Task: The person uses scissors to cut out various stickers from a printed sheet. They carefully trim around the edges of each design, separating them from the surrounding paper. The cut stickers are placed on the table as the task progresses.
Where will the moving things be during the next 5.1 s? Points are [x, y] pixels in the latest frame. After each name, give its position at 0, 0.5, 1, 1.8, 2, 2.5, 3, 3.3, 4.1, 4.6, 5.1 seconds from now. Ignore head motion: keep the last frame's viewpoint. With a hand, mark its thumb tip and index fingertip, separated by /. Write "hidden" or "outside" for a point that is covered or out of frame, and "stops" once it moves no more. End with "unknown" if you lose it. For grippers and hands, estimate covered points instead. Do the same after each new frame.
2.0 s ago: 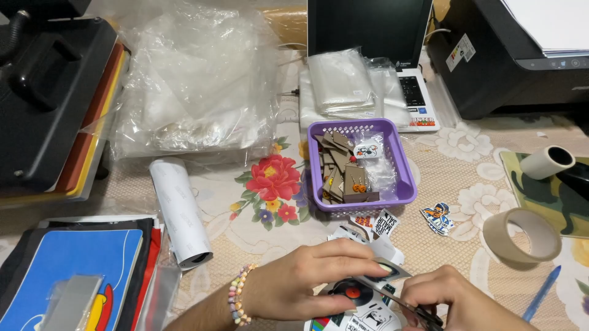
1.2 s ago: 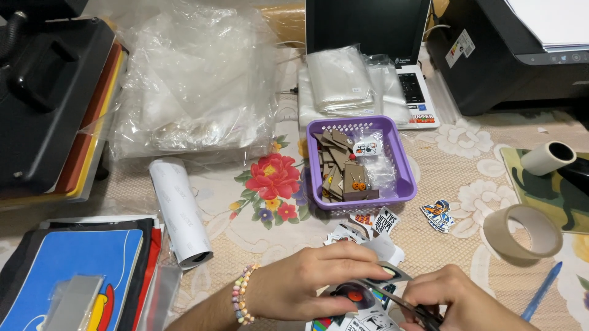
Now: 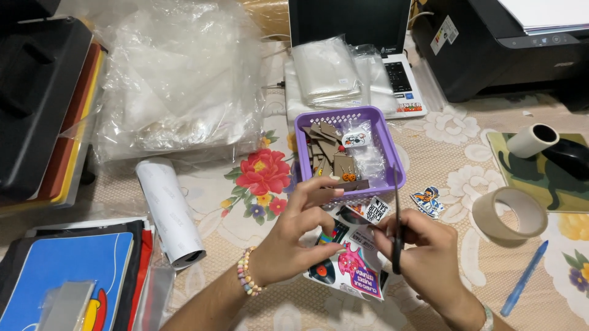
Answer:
black-handled scissors: [398, 225] [436, 221] [432, 234] [437, 226] [401, 238] [433, 211] [369, 203] [387, 202] [380, 304] [377, 301] [376, 300]
printed sticker sheet: [350, 257] [347, 258] [349, 248] [338, 203] [335, 197] [340, 179] [321, 202] [318, 228] [311, 258] [312, 261] [312, 264]
left hand: [345, 246]/[327, 238] [339, 277]/[360, 215] [334, 266]/[342, 208] [324, 238]/[308, 180] [322, 236]/[293, 182] [290, 201]/[275, 174] [280, 218]/[317, 216] [287, 235]/[333, 205] [287, 272]/[327, 223] [286, 274]/[329, 229] [287, 277]/[330, 230]
right hand: [373, 233]/[388, 239] [395, 235]/[415, 234] [392, 251]/[418, 253] [393, 245]/[411, 240] [361, 256]/[382, 249] [380, 216]/[411, 203] [364, 230]/[366, 200] [367, 217]/[373, 194] [366, 325]/[387, 324] [357, 326]/[381, 323] [359, 324]/[381, 322]

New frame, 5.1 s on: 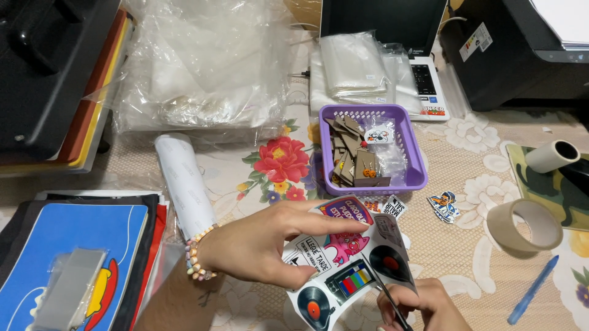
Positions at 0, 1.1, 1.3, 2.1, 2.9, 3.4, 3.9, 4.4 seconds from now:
printed sticker sheet: [344, 259] [344, 268] [344, 267] [346, 269] [353, 263] [354, 259] [359, 256] [356, 262]
left hand: [315, 271]/[366, 227] [320, 279]/[367, 243] [319, 278]/[369, 245] [319, 282]/[370, 247] [331, 264]/[364, 235] [334, 264]/[364, 231] [339, 263]/[368, 226] [341, 240]/[353, 233]
right hand: [371, 324]/[393, 324] [379, 330]/[389, 330] [378, 329]/[389, 330] [371, 323]/outside [368, 313]/[381, 291] [403, 273]/[390, 289] [364, 292]/[392, 260] [362, 290]/[373, 289]

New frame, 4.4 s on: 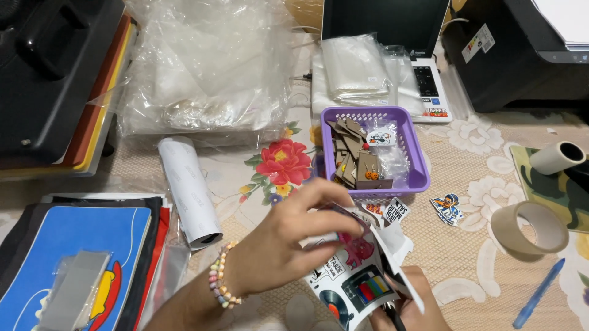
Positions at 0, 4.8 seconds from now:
printed sticker sheet: [355, 267] [411, 240]
left hand: [341, 244]/[353, 237] [397, 237]/[383, 191]

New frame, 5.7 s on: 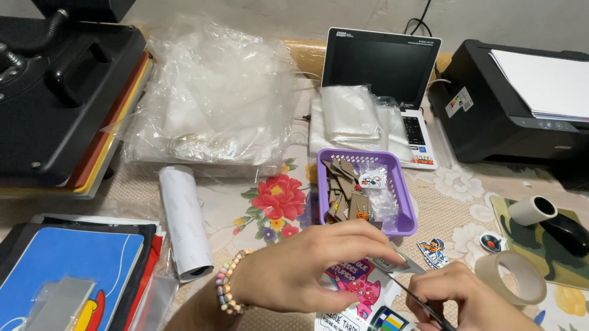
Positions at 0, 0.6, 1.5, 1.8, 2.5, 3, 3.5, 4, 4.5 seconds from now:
black-handled scissors: [421, 305] [413, 305] [412, 308] [409, 307] [405, 303] [399, 303] [397, 303] stops
small gray computer sticker: hidden hidden hidden hidden [417, 281] [416, 290] [415, 291] [413, 292] [409, 295]
left hand: [357, 290]/[397, 261] [357, 290]/[399, 262] [359, 293]/[399, 263] [359, 294]/[400, 265] [383, 269]/[363, 278] [382, 276]/[371, 287] [380, 274]/[365, 285] [379, 274]/[372, 284] [379, 277]/[363, 285]
right hand: [401, 326]/[440, 320] [399, 321]/[430, 321] [398, 327]/[418, 327] [388, 325]/[418, 325] [393, 310]/[401, 324] [379, 302]/[378, 289] [389, 297]/[379, 297] [381, 299]/[375, 299] [383, 310]/[385, 315]

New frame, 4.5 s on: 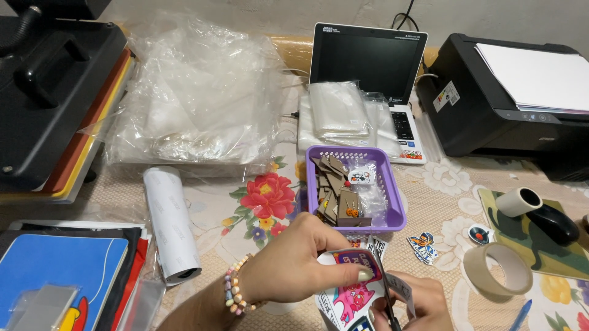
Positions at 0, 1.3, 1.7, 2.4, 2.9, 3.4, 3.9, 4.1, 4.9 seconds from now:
black-handled scissors: [387, 296] [408, 266] [456, 253] [499, 240] [360, 291] [371, 292] [372, 285] [372, 286] [370, 278]
printed sticker sheet: [352, 296] [353, 290] [378, 246] [386, 248] [353, 201] [377, 229] stops
small gray computer sticker: [400, 290] [299, 292] stops
left hand: [369, 274]/[353, 282] [370, 272]/[361, 254] [345, 252]/[367, 254] [362, 258]/[399, 210] [330, 219]/[346, 180] [352, 246]/[371, 196] [351, 247]/[371, 199] [353, 248]/[372, 198] [350, 248]/[380, 201]
right hand: [375, 306]/[377, 311] [368, 277]/[389, 276] [405, 253]/[426, 261] [445, 253]/[459, 244] [327, 298]/[347, 284] [339, 299]/[352, 284] [342, 301]/[348, 278] [342, 299]/[356, 288] [339, 290]/[366, 300]

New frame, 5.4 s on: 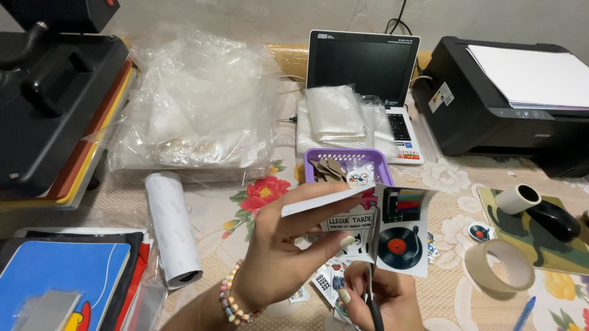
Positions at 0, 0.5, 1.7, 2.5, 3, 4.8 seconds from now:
black-handled scissors: [371, 276] [378, 276] [390, 264] [397, 267] [399, 270] hidden
printed sticker sheet: [368, 225] [374, 233] [384, 232] [383, 238] [380, 238] [374, 240]
left hand: [348, 232]/[355, 196] [354, 239]/[363, 207] [368, 247]/[371, 203] [370, 253]/[376, 211] [369, 253]/[374, 214] [371, 256]/[380, 215]
right hand: [341, 292]/[361, 297] [347, 288]/[358, 282] [359, 275]/[367, 236] [359, 269]/[386, 217] [365, 270]/[386, 224] unknown

